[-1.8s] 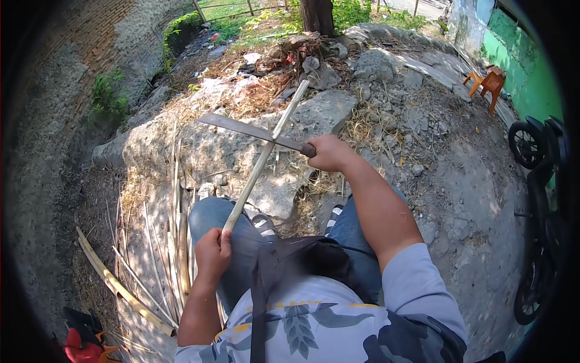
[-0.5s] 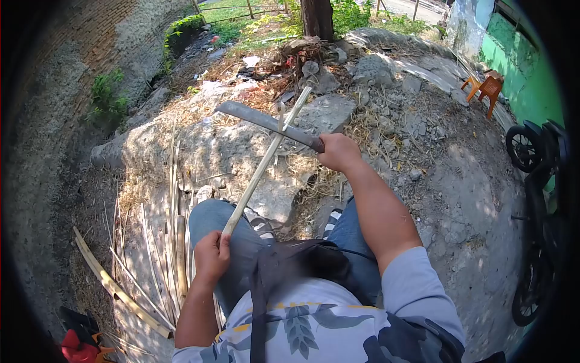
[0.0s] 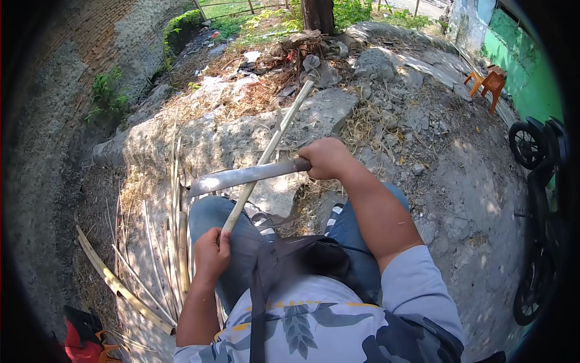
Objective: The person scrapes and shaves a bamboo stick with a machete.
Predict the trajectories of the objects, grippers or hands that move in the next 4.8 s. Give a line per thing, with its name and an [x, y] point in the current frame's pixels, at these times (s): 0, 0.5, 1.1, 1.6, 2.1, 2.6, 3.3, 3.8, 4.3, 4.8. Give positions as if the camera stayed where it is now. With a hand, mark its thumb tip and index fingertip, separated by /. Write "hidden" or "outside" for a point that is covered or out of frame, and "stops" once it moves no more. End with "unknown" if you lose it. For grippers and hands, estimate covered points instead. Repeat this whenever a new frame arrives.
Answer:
machete with a brown handle: [251, 174] [266, 123] [285, 106] [279, 109] [260, 113] [255, 140] [249, 153] [252, 143] [253, 130] [237, 190]
long pale bamboo stick: [266, 157] [262, 149] [267, 156] [266, 154] [260, 144] [263, 152] stops
right hand: [315, 166]/[309, 161] [319, 156]/[317, 152] [328, 144]/[326, 140] [332, 141]/[332, 135] [314, 147]/[314, 137] [318, 157]/[314, 149] [313, 164]/[308, 157] [315, 159]/[311, 153] [315, 152]/[313, 145] [295, 174]/[292, 168]

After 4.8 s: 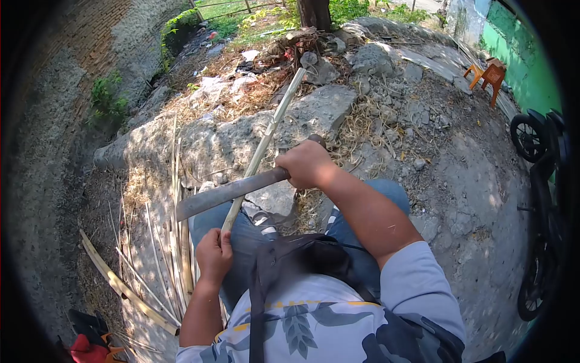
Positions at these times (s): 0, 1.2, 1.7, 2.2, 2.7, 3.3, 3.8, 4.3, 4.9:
machete with a brown handle: [235, 190] [239, 156] [268, 113] [242, 175] [261, 99] [237, 179] [317, 71] [240, 162] [238, 174]
long pale bamboo stick: [261, 149] [260, 145] [263, 152] [263, 145] [251, 143] [243, 160] [258, 159] [261, 164] [259, 165]
left hand: [227, 231]/[223, 236] [227, 231]/[224, 236] [228, 231]/[225, 235] [227, 233]/[223, 237] [220, 237]/[217, 241] [219, 249]/[226, 259] [224, 253]/[227, 262] stops
right hand: [293, 172]/[290, 167] [303, 161]/[300, 155] [323, 141]/[323, 134] [305, 161]/[302, 154] [317, 134]/[318, 127] [302, 170]/[298, 164] [332, 123]/[336, 121] [306, 161]/[302, 153] [302, 166]/[299, 159]

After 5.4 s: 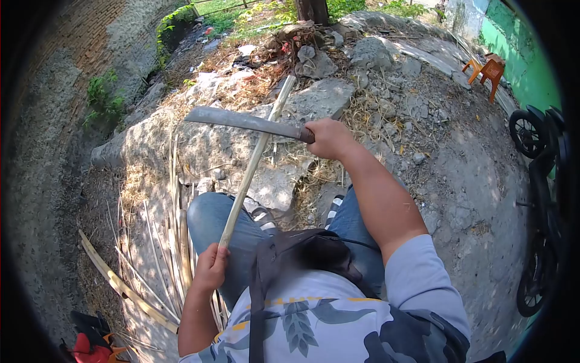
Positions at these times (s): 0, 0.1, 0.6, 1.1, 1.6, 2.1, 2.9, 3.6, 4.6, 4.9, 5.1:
machete with a brown handle: [252, 123] [240, 147] [260, 113] [265, 103] [241, 181] [264, 111] [245, 140] [258, 117] [271, 108] [274, 112] [271, 108]
right hand: [313, 144]/[310, 137] [305, 154]/[302, 147] [319, 141]/[316, 134] [319, 135]/[317, 128] [303, 163]/[299, 158] [318, 140]/[315, 134] [311, 153]/[306, 147] [317, 143]/[312, 138] [319, 138]/[329, 129] [317, 140]/[328, 132] [311, 137]/[328, 130]

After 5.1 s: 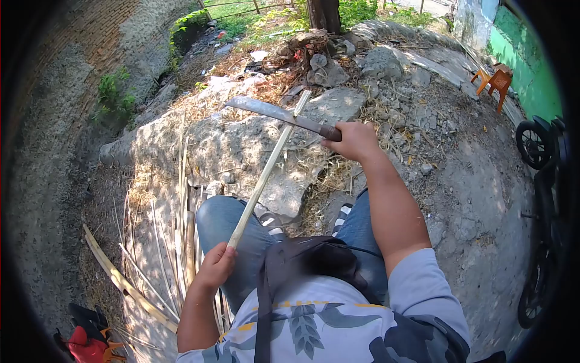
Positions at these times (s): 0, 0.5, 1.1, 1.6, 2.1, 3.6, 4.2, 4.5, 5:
machete with a brown handle: [285, 115] [252, 170] [283, 109] [283, 107] [282, 107] [265, 127] [284, 110] [278, 108] [286, 109]
long pale bamboo stick: [269, 167] [269, 164] [270, 164] [269, 163] [269, 163] [261, 158] [264, 162] [262, 156] [260, 159]
right hand: [323, 146]/[340, 139] [312, 168]/[315, 160] [335, 143]/[338, 135] [335, 143]/[337, 135] [333, 144]/[335, 136] [324, 155]/[326, 145] [335, 143]/[338, 137] [332, 146]/[334, 139] [339, 138]/[341, 132]

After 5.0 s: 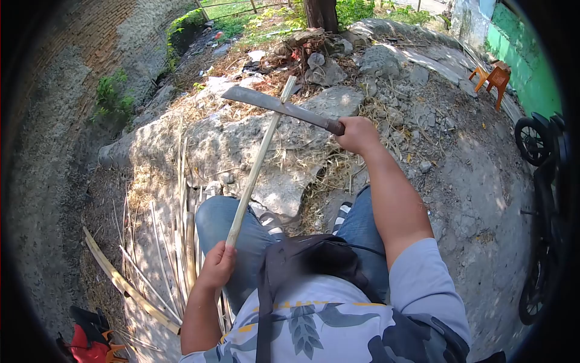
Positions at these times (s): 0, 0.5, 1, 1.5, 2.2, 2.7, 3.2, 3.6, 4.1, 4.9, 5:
machete with a brown handle: [285, 108] [283, 114] [250, 184] [283, 105] [309, 86] [285, 78] [273, 108] [249, 167] [272, 125] [337, 76] [325, 67]
right hand: [338, 136]/[339, 130] [332, 145]/[335, 136] [309, 172]/[309, 162] [318, 151]/[318, 142] [338, 131]/[342, 128] [317, 133]/[326, 129] [326, 139]/[326, 132] [312, 164]/[310, 157] [329, 148]/[328, 142] [344, 122]/[349, 124] [334, 121]/[340, 123]

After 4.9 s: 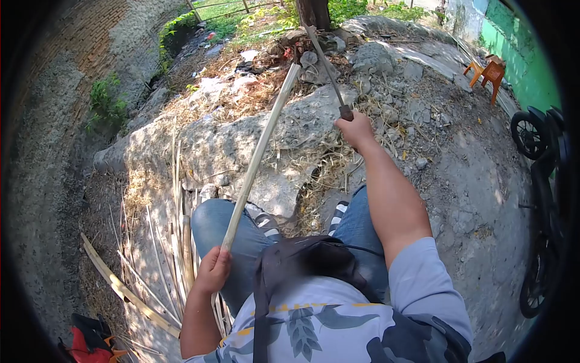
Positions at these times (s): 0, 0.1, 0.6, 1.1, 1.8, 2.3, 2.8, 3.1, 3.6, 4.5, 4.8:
machete with a brown handle: [330, 74] [317, 66] [238, 182] [231, 195] [234, 182] [254, 140] [268, 110] [264, 117] [271, 107] [274, 112] [244, 186]
right hand: [337, 121]/[342, 123] [327, 121]/[333, 122] [299, 166]/[299, 159] [293, 176]/[291, 170] [297, 172]/[294, 166] [312, 152]/[316, 147] [321, 144]/[319, 137] [317, 147]/[317, 141] [322, 145]/[321, 139] [327, 143]/[327, 137] [305, 175]/[302, 168]

